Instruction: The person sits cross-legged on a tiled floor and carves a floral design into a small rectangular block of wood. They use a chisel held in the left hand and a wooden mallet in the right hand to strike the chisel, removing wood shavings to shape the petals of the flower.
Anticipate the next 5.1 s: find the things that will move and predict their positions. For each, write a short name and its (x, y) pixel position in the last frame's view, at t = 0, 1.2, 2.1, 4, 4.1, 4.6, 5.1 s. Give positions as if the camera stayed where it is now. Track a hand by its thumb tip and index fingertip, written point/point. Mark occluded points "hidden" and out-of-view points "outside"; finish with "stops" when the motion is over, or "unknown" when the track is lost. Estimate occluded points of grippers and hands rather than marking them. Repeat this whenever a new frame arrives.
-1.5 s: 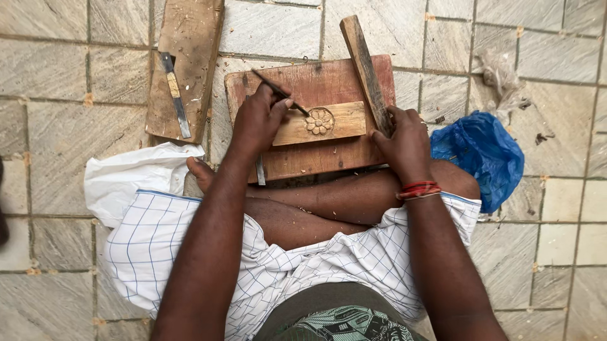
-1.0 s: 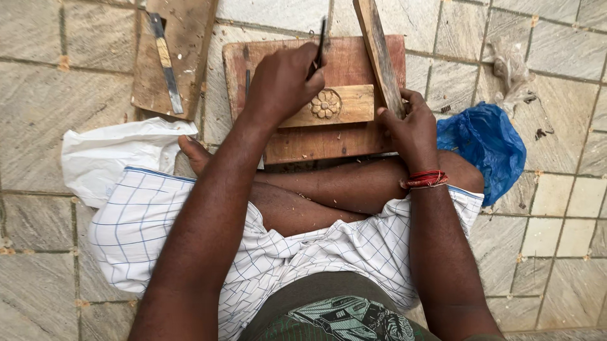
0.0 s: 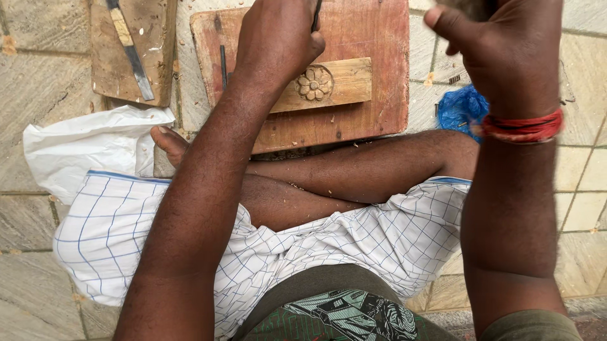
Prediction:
long wooden stick mallet: (469, 8) (447, 27) (419, 37) hidden (432, 46) (447, 49) (431, 52)
narrow dark carving gouge: (316, 17) (292, 29) (322, 26) (272, 61) (266, 63) (291, 60) (300, 75)
left hand: (309, 34)/(304, 19) (295, 29)/(292, 22) (318, 40)/(314, 30) (278, 58)/(273, 61) (280, 71)/(277, 69) (305, 65)/(300, 58) (308, 71)/(308, 73)
right hand: (429, 21)/(443, 8) (441, 56)/(464, 13) (426, 62)/(441, 21) (397, 55)/(399, 47) (410, 64)/(417, 43) (440, 65)/(451, 41) (421, 63)/(433, 39)

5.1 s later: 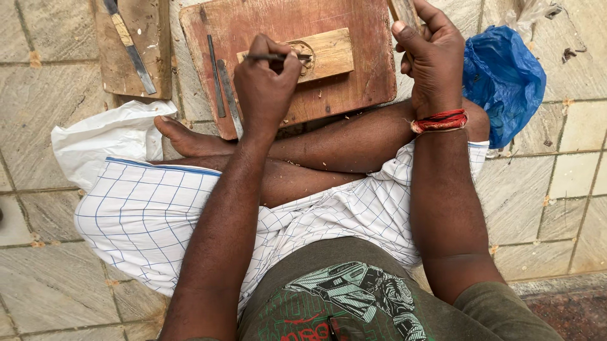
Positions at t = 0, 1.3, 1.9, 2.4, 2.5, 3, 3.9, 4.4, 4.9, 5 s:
long wooden stick mallet: (404, 13) (399, 19) (410, 14) outside outside (355, 5) (339, 0) stops
narrow dark carving gouge: (278, 57) (276, 30) (305, 33) (307, 21) (303, 18) (199, 60) (279, 45) (343, 52) (337, 41) (336, 39)
left hand: (285, 52)/(285, 54) (286, 37)/(275, 12) (294, 12)/(299, 19) (298, 21)/(304, 20) (299, 24)/(307, 14) (215, 78)/(209, 86) (278, 78)/(279, 67) (275, 83)/(246, 44) (279, 96)/(252, 53) (279, 95)/(252, 52)
right hand: (396, 27)/(409, 0) (387, 32)/outside (377, 15)/(392, 10) outside outside (374, 45)/(386, 21) (334, 79)/(331, 62) (350, 40)/(347, 44) (343, 23)/(341, 36) (341, 24)/(341, 37)

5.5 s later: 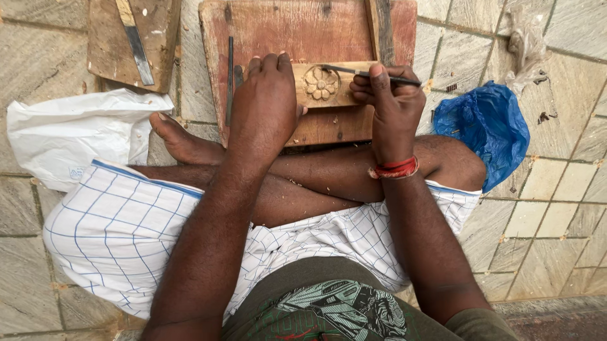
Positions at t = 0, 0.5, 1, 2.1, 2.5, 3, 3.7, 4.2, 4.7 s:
long wooden stick mallet: (380, 33) (380, 33) (380, 33) (380, 33) hidden hidden (386, 17) (387, 9) (382, 39)
narrow dark carving gouge: (371, 75) (393, 76) (372, 66) (338, 56) (339, 54) (334, 69) hidden hidden (468, 154)
slim steel chisel with flat tip: (230, 80) (230, 80) (230, 80) (230, 80) (230, 80) (230, 80) (237, 83) (271, 64) (299, 61)
left hand: (302, 111)/(278, 56) (303, 112)/(284, 62) (302, 112)/(285, 59) (301, 110)/(282, 57) (303, 112)/(284, 56) (295, 104)/(282, 54) (242, 89)/(217, 90) (266, 66)/(255, 65) (301, 57)/(292, 50)
right hand: (380, 67)/(374, 73) (378, 46)/(371, 55) (372, 18)/(355, 32) (355, 15)/(345, 36) (369, 13)/(349, 30) (367, 18)/(351, 36) (398, 75)/(398, 51) (390, 83)/(398, 65) (406, 67)/(416, 49)

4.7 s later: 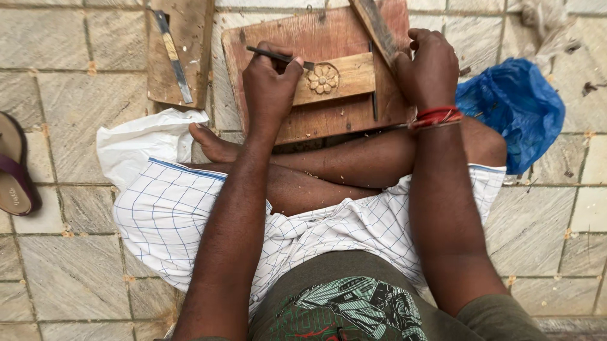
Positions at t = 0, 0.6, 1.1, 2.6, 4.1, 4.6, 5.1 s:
long wooden stick mallet: (377, 33) (388, 38) (306, 42) (346, 45) (395, 54) (348, 46) (395, 59)
slim steel chisel with flat tip: (280, 58) (290, 52) (294, 51) (305, 52) (302, 50) (304, 43) (297, 41)
left hand: (298, 60)/(290, 55) (306, 59)/(297, 54) (308, 55)/(298, 52) (312, 59)/(304, 50) (312, 56)/(303, 50) (313, 53)/(304, 49) (299, 41)/(297, 40)
right hand: (403, 53)/(411, 34) (386, 52)/(401, 42) (354, 49)/(340, 32) (367, 71)/(371, 41) (382, 70)/(409, 39) (373, 74)/(377, 45) (383, 75)/(406, 44)

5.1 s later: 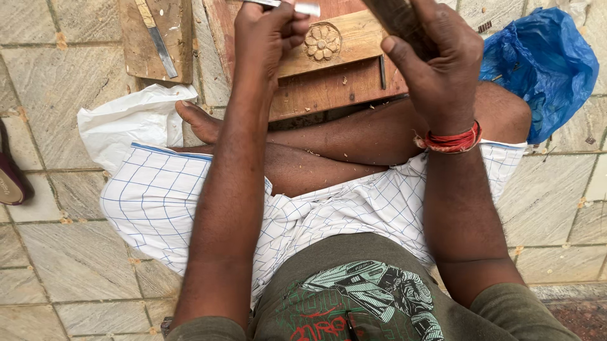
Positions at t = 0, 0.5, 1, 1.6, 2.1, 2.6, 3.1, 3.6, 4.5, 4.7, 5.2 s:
long wooden stick mallet: (396, 17) (417, 21) (382, 23) (279, 28) (277, 23) (256, 112) (256, 97) (367, 27) (403, 30) (376, 27) (303, 33)
slim steel chisel with flat tip: (280, 5) (265, 19) (270, 37) (271, 49) (271, 59) (271, 61) (272, 61) (248, 43) (271, 44) (273, 38) (290, 43)
left hand: (287, 3)/(285, 2) (277, 24)/(274, 21) (290, 36)/(283, 37) (301, 40)/(288, 44) (298, 45)/(284, 50) (286, 47)/(279, 54) (292, 50)/(283, 51) (276, 31)/(269, 34) (288, 42)/(288, 37) (290, 39)/(289, 36) (301, 48)/(295, 47)
right hand: (382, 39)/outside (393, 28)/outside (383, 40)/(399, 8) (361, 59)/(349, 29) (361, 74)/(345, 53) (301, 141)/(280, 121) (288, 135)/(271, 108) (380, 80)/(391, 35) (394, 53)/outside (372, 66)/(407, 13) (358, 81)/(357, 55)

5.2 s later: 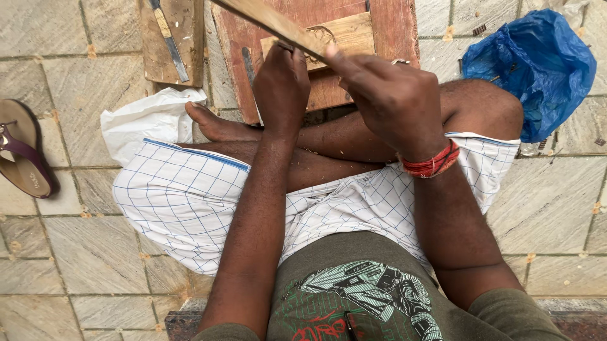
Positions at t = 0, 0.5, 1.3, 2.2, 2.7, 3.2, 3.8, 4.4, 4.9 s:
long wooden stick mallet: (289, 33) (400, 24) (290, 38) (353, 33) (359, 35) (367, 36) (267, 35) (401, 28) (405, 31)
slim steel chisel with flat tip: (286, 45) (256, 55) hidden (294, 34) (280, 47) (271, 43) (268, 45) (265, 47) (270, 47)
left hand: (297, 50)/(292, 49) (277, 49)/(272, 45) (309, 54)/(300, 40) (302, 43)/(299, 39) (295, 44)/(291, 43) (290, 39)/(287, 39) (295, 50)/(291, 45) (285, 41)/(276, 38) (292, 45)/(284, 39)
right hand: (343, 77)/(338, 51) (386, 46)/(407, 1) (344, 84)/(330, 61) (357, 75)/(379, 43) (356, 70)/(379, 28) (366, 71)/(391, 28) (332, 67)/(309, 37) (394, 38)/(405, 5) (392, 37)/(397, 14)

